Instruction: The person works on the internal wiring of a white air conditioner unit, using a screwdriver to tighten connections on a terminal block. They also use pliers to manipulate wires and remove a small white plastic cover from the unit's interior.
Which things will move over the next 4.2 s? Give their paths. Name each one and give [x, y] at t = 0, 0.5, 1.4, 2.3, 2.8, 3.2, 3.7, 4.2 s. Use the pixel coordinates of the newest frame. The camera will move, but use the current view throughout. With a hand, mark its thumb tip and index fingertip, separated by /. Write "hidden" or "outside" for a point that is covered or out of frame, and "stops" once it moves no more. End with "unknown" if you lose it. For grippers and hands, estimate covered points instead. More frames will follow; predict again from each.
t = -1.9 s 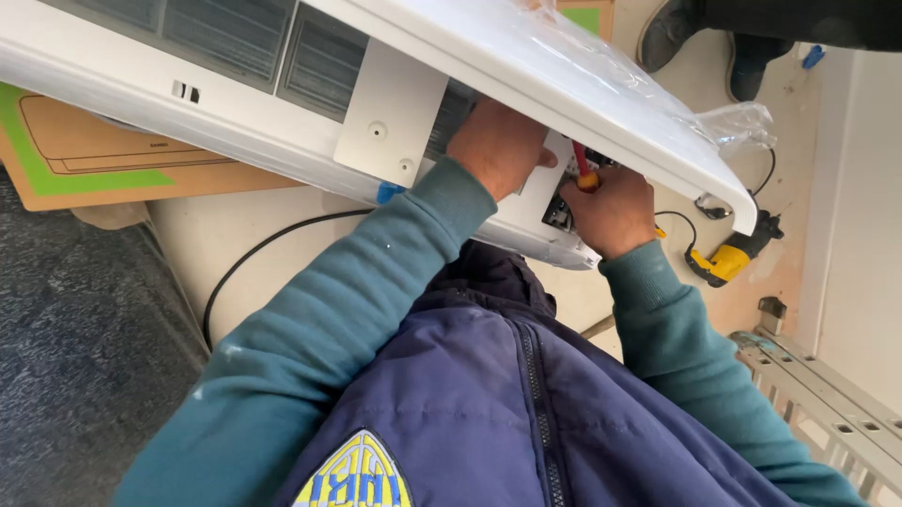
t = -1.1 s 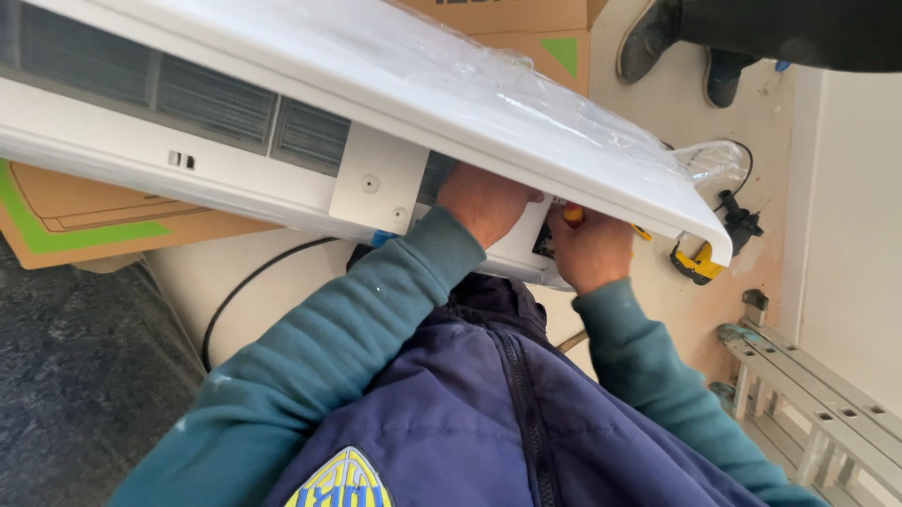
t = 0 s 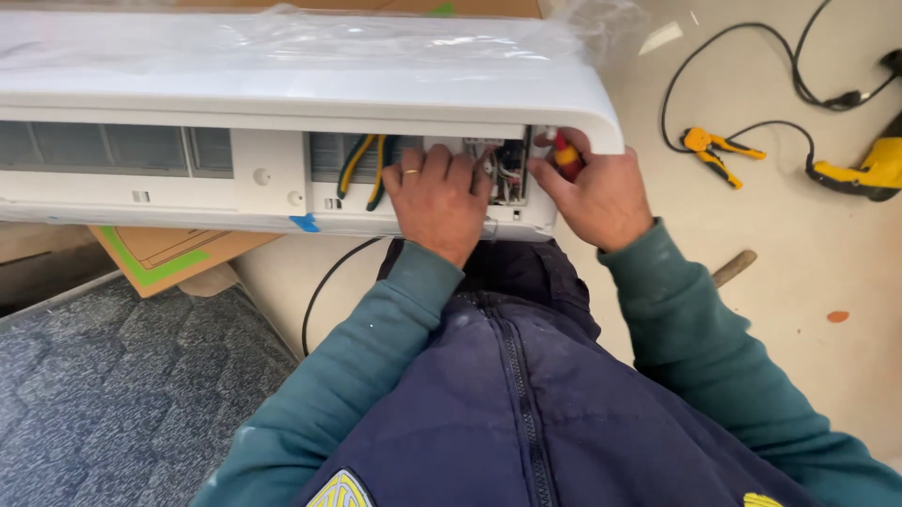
red and yellow screwdriver: [567, 156] [570, 161] [533, 162] [484, 144] [469, 142] [472, 155] hidden hidden
right hand: [533, 166]/[547, 139] [537, 164]/[551, 150] [549, 197]/[555, 165] [491, 167]/[463, 116] [481, 150]/[498, 111] [472, 145]/[535, 107] [450, 190]/[458, 129] [446, 172]/[447, 124]

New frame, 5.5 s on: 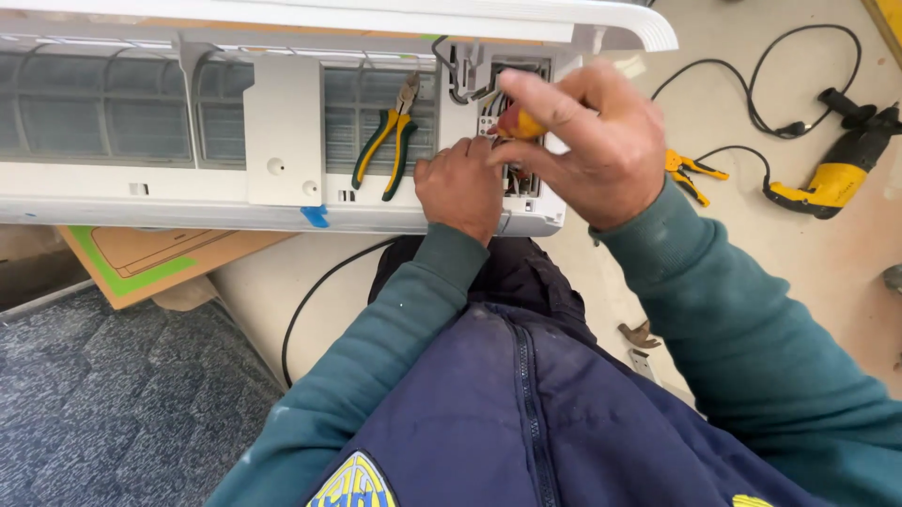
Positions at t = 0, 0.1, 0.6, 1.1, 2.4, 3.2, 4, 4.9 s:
red and yellow screwdriver: [519, 123] [513, 124] [538, 108] [509, 122] [485, 125] [573, 110] [585, 160] [563, 145]
thin electrical wires: hidden hidden hidden [502, 146] [514, 145] [519, 141] [511, 153] [505, 156]
left hand: [489, 153]/[485, 153] [489, 153]/[485, 153] [495, 158]/[484, 158] [494, 153]/[486, 157] [511, 170]/[507, 161] [522, 163]/[518, 167] [512, 175]/[512, 165] [498, 158]/[475, 162]
right hand: [510, 155]/[513, 74] [503, 152]/[497, 74] [510, 146]/[500, 92] [528, 142]/[497, 80] [521, 145]/[519, 104] [586, 121]/[643, 104] [601, 185]/[630, 148] [519, 158]/[547, 166]

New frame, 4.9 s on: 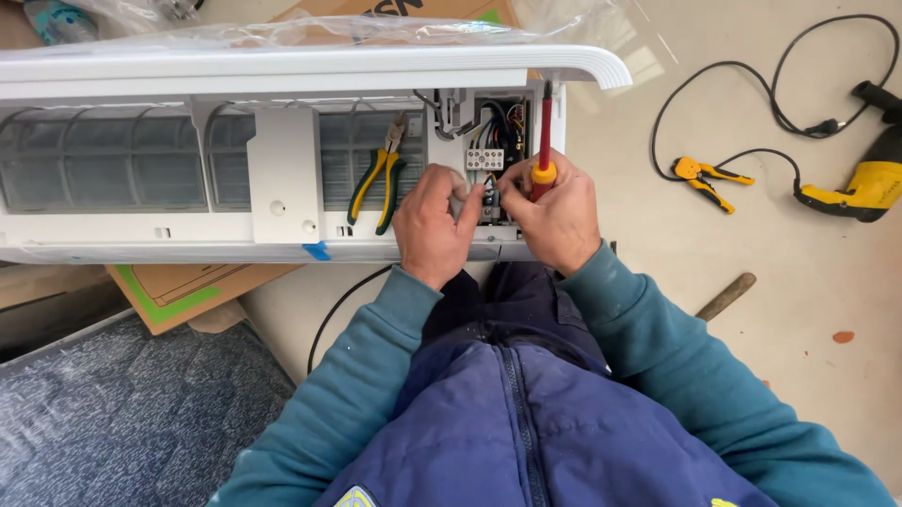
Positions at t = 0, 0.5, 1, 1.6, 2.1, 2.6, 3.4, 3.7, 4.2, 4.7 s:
red and yellow screwdriver: [544, 170] [550, 169] [532, 224] [563, 195] [519, 221] [511, 196] [522, 186] [608, 192] [609, 196] [599, 206]
left hand: [481, 187]/[459, 192] [493, 197]/[486, 189] [494, 198]/[487, 191] [489, 207]/[491, 191] [491, 207]/[487, 196] [485, 211]/[480, 206] [490, 218]/[484, 212] [486, 206]/[483, 205] [477, 202]/[474, 205] [484, 199]/[478, 204]
right hand: [503, 185]/[530, 191] [507, 186]/[535, 190] [527, 199]/[501, 182] [563, 203]/[557, 185] [517, 208]/[504, 193] [516, 181]/[492, 167] [527, 178]/[508, 169] [582, 182]/[584, 175] [585, 188]/[587, 177] [577, 200]/[579, 190]

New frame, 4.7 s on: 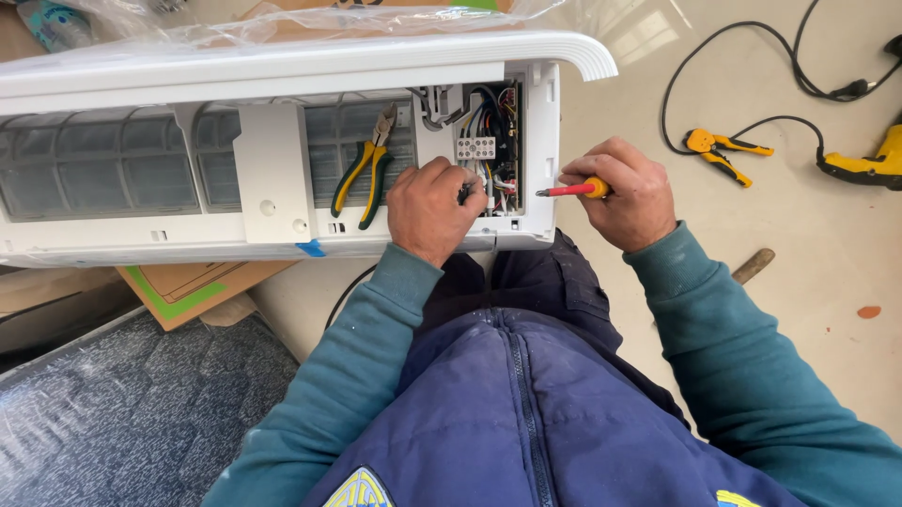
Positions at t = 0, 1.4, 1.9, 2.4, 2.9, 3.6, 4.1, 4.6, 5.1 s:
red and yellow screwdriver: [593, 187] [597, 193] [597, 199] [580, 193] [529, 157] [480, 134] [469, 134] [456, 134] [462, 125]
thin electrical wires: [479, 179] [489, 174] [489, 173] [485, 164] stops
left hand: [473, 184]/[467, 189] [491, 173]/[478, 181] [489, 168]/[482, 178] [480, 158]/[475, 170] [480, 160]/[479, 167] [473, 160]/[479, 165] [475, 175]/[484, 175] [474, 163]/[480, 167] [478, 169]/[491, 170]
right hand: [571, 181]/[571, 171] [572, 187]/[576, 176] [574, 193]/[573, 178] [568, 210]/[575, 181] [529, 162]/[523, 118] [480, 155]/[460, 107] [458, 176]/[394, 124] [466, 158]/[409, 137] [460, 175]/[408, 110]

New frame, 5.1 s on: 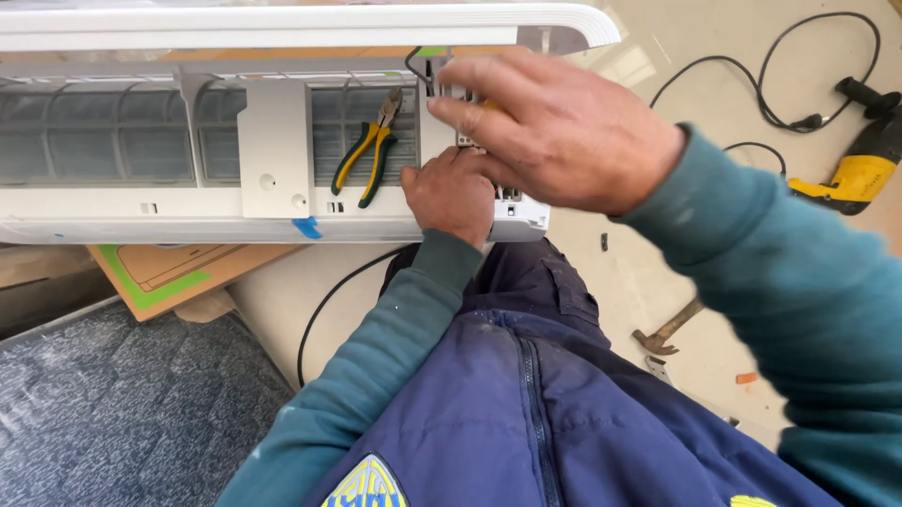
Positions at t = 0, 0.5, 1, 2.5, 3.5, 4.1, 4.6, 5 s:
red and yellow screwdriver: [489, 108] hidden hidden hidden hidden [488, 129] [471, 122] [512, 117]
thin electrical wires: [484, 163] [481, 160] [482, 158] [487, 160] [489, 158] [494, 150] [489, 151] [512, 151]
left hand: [479, 173]/[490, 175] [471, 163]/[475, 175] [471, 161]/[478, 168] [477, 161]/[485, 164] [476, 156]/[481, 164] [482, 158]/[488, 166] [487, 160]/[485, 165] [508, 173]/[507, 157]
right hand: [481, 158]/[442, 88] [466, 137]/[488, 89] [474, 121]/[523, 87] [468, 136]/[500, 93] [466, 137]/[513, 100] [492, 131]/[556, 102] [509, 115]/[491, 96] [525, 129]/[550, 104]

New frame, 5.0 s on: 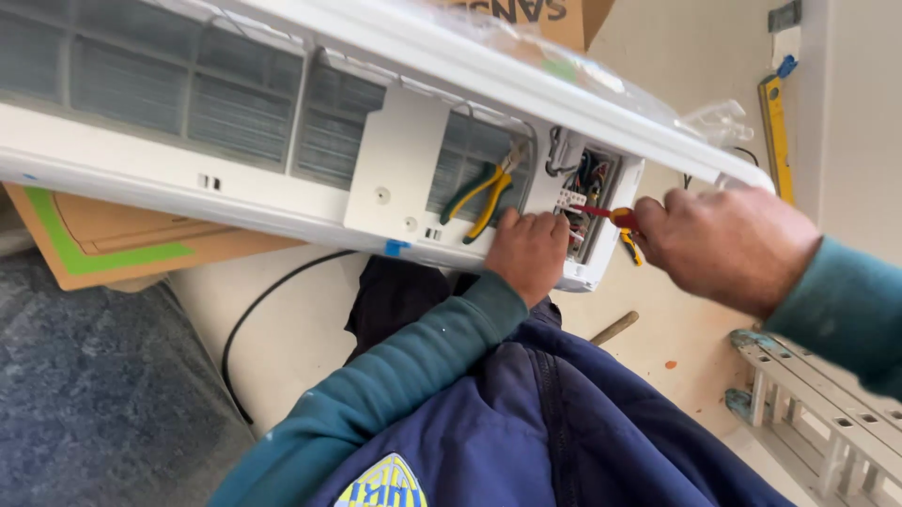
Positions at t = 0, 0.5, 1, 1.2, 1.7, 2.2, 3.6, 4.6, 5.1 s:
red and yellow screwdriver: [623, 217] [619, 218] [632, 222] [635, 249] [617, 294] [589, 254] [601, 248] [606, 238] [581, 271]
thin electrical wires: [569, 220] [562, 223] [565, 226] [561, 232] [569, 236] [574, 239] [556, 240] [549, 243] [561, 245]
left hand: [561, 238]/[560, 222] [553, 243]/[554, 230] [557, 245]/[558, 228] [554, 249]/[565, 236] [567, 238]/[564, 232] [549, 197]/[556, 196] [548, 240]/[541, 236] [550, 251]/[543, 246] [555, 252]/[545, 246]
right hand: [640, 236]/[657, 218] [638, 249]/[608, 209] [638, 242]/[643, 221] [654, 278]/[660, 245] [602, 284]/[614, 282] [574, 252]/[579, 231] [585, 251]/[576, 232] [603, 250]/[602, 229] [587, 257]/[580, 242]

